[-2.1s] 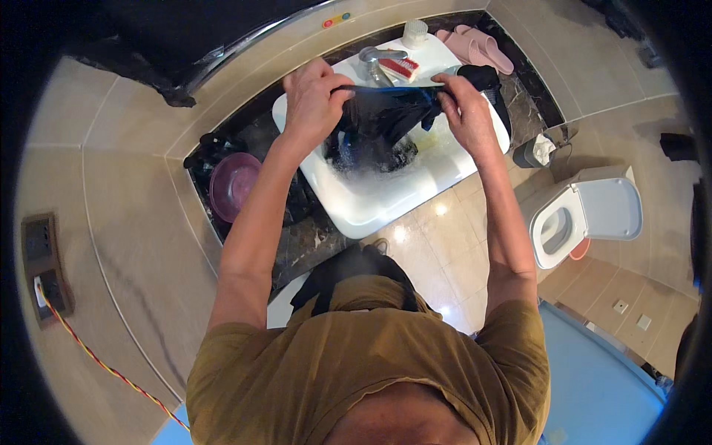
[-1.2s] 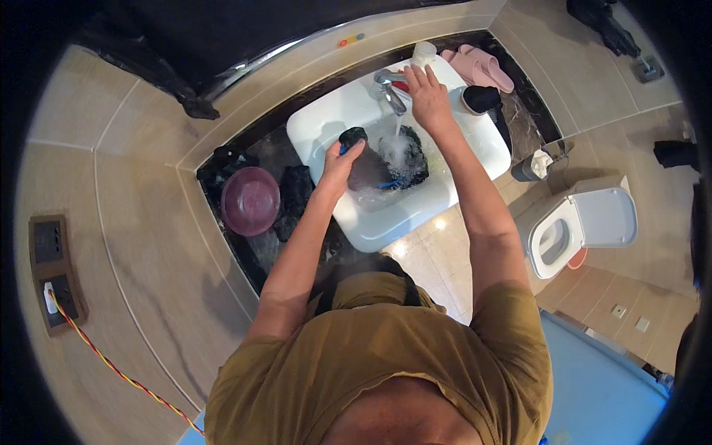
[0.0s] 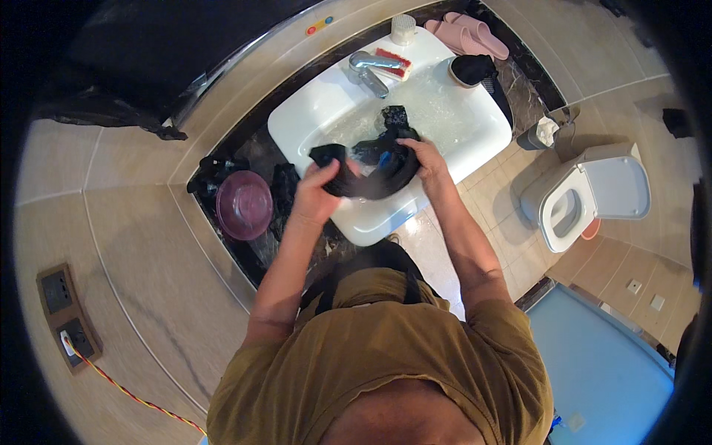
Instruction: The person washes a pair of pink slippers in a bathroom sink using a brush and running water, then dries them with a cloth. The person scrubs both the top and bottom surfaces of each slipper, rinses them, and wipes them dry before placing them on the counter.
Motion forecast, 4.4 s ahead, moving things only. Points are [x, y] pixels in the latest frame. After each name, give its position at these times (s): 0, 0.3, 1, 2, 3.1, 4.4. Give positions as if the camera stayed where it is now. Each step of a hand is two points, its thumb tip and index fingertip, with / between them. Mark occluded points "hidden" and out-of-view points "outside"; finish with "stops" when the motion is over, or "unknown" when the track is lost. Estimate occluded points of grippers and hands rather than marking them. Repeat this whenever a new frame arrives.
black garment with blue stripes: [376, 172] [378, 147] [387, 140] [387, 140] [392, 143] [415, 147]
left hand: [333, 160]/[342, 155] [338, 134]/[330, 128] [366, 153]/[379, 136] [339, 109]/[366, 104] [363, 125]/[365, 91] [404, 142]/[395, 135]
right hand: [399, 139]/[395, 137] [413, 152]/[425, 130] [382, 182]/[394, 149] [423, 153]/[390, 143] [410, 156]/[398, 153] [437, 127]/[432, 126]

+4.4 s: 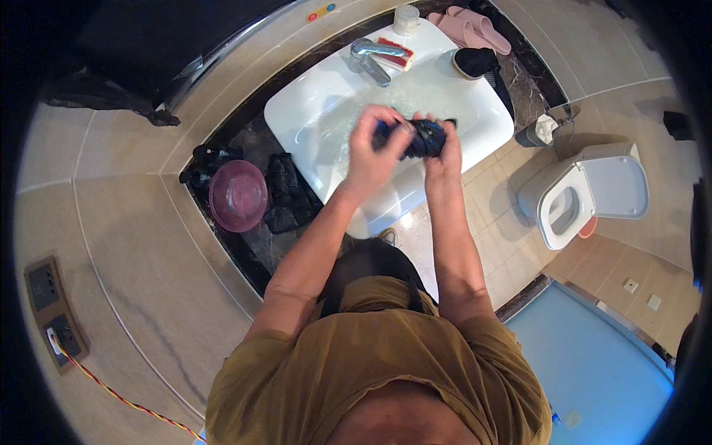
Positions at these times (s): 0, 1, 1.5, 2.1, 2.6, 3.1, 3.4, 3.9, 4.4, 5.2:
black garment with blue stripes: [417, 137] [381, 132] [364, 130] [390, 173] [428, 204] [435, 173] [425, 140] [410, 148] [416, 136] [428, 193]
left hand: [406, 129]/[398, 122] [419, 139]/[407, 134] [388, 107]/[382, 116] [354, 82]/[381, 104] [386, 153]/[446, 156] [423, 192]/[469, 176] [399, 162]/[395, 136] [385, 121]/[390, 117] [391, 145]/[391, 120] [406, 247]/[449, 248]
right hand: [439, 118]/[434, 116] [320, 171]/[313, 162] [347, 173]/[356, 166] [425, 84]/[416, 110] [460, 81]/[449, 122] [459, 80]/[448, 100] [460, 77]/[453, 97] [428, 96]/[427, 115] [460, 102]/[439, 114] [483, 153]/[432, 109]

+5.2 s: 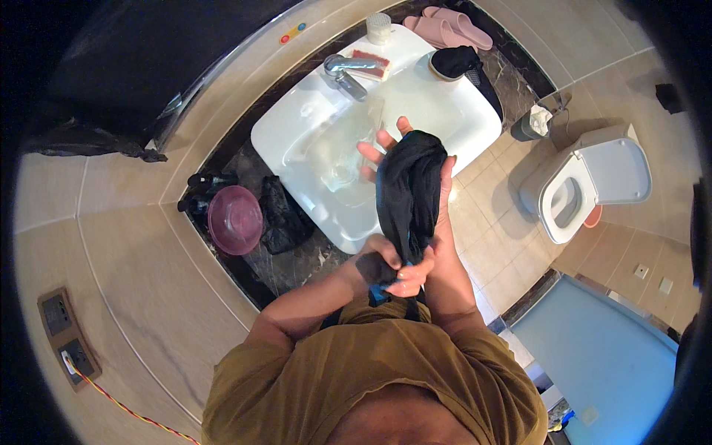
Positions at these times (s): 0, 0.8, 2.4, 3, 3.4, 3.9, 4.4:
black garment with blue stripes: [407, 206] [410, 162] [392, 200] [401, 217] [414, 187] [408, 113] [390, 139]
left hand: [389, 262]/[434, 259] [387, 152]/[384, 149] [349, 135]/[383, 174] [377, 261]/[425, 271] [390, 244]/[413, 212] [366, 138]/[366, 106] [368, 134]/[369, 131]
right hand: [461, 158]/[406, 118] [412, 113]/[403, 122] [415, 172]/[392, 151] [410, 193]/[391, 149] [421, 128]/[418, 74] [433, 31]/[421, 37] [380, 90]/[371, 98]

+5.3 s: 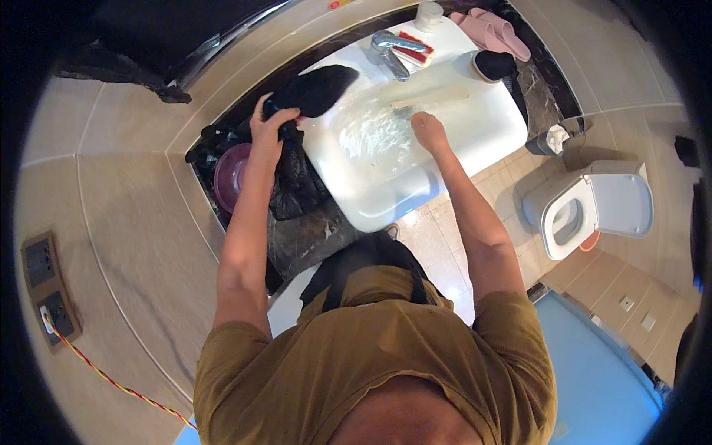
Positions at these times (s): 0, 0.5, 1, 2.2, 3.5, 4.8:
black garment with blue stripes: [311, 93] [294, 91] stops
cream long-handled scrub brush: [428, 99] [428, 99] [428, 99] [437, 94] [465, 69] [372, 136]
pink slipper: [478, 33] [478, 33] [478, 33] [478, 33] [480, 25] [400, 154]
pink slipper: [502, 32] [502, 32] [502, 32] [502, 32] [506, 25] [377, 110]
left hand: [296, 112]/[284, 95] [302, 125]/[271, 99] [377, 132]/[380, 108] [412, 145]/[410, 137] [438, 120]/[442, 115] [377, 170]/[379, 166]
right hand: [411, 122]/[413, 119] [405, 120]/[407, 114] [403, 127]/[403, 126] [414, 129]/[422, 130] [491, 20]/[498, 22] [400, 134]/[412, 112]

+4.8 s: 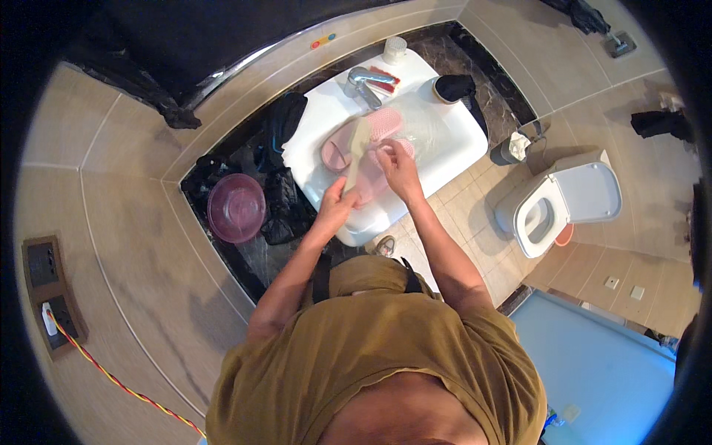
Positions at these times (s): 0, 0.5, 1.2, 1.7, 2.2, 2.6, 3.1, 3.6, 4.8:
cream long-handled scrub brush: [356, 156] [409, 165] [392, 168] [392, 171] [385, 173] [389, 166] [388, 163] [396, 163] [387, 187]
pink slipper: [356, 136] [396, 153] stops
left hand: [359, 189]/[360, 186] [378, 198]/[367, 155] [369, 195]/[356, 154] [372, 202]/[353, 164] [366, 204]/[349, 163] [368, 204]/[348, 163] [372, 204]/[349, 165] [370, 184]/[348, 185] [376, 186]/[347, 181]
right hand: [376, 156]/[385, 136] [412, 185]/[414, 167] [408, 187]/[398, 172] [408, 188]/[399, 175] [406, 193]/[392, 179] [405, 185]/[396, 171] [406, 181]/[398, 166] [414, 191]/[407, 172] [397, 212]/[397, 191]

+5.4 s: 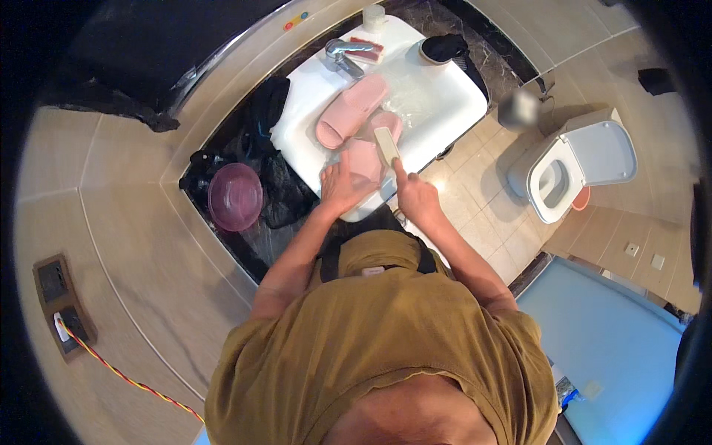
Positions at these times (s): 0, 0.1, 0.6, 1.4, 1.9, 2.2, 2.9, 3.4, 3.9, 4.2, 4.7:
cream long-handled scrub brush: [389, 152] [389, 156] [377, 167] [379, 143] [373, 154] [398, 145] [380, 153] [375, 150] [372, 150] [405, 121] [405, 123]
pink slipper: [367, 156] [367, 158] [367, 148] [367, 148] [371, 146] [362, 145] [371, 140] [367, 143] stops
left hand: [377, 182]/[345, 149] [379, 183]/[348, 151] [371, 171]/[348, 153] [372, 178]/[345, 140] [369, 176]/[345, 140] [351, 175]/[342, 132] [357, 168]/[350, 148] [353, 170]/[349, 154] [350, 167]/[348, 150] [348, 165]/[345, 147] [347, 160]/[343, 146]
right hand: [406, 183]/[400, 158] [405, 188]/[402, 162] [407, 190]/[393, 166] [406, 171]/[394, 148] [402, 178]/[386, 156] [420, 163]/[408, 146] [412, 182]/[394, 159] [404, 176]/[386, 154] [400, 172]/[383, 152] [418, 144]/[407, 127] [420, 144]/[408, 126]

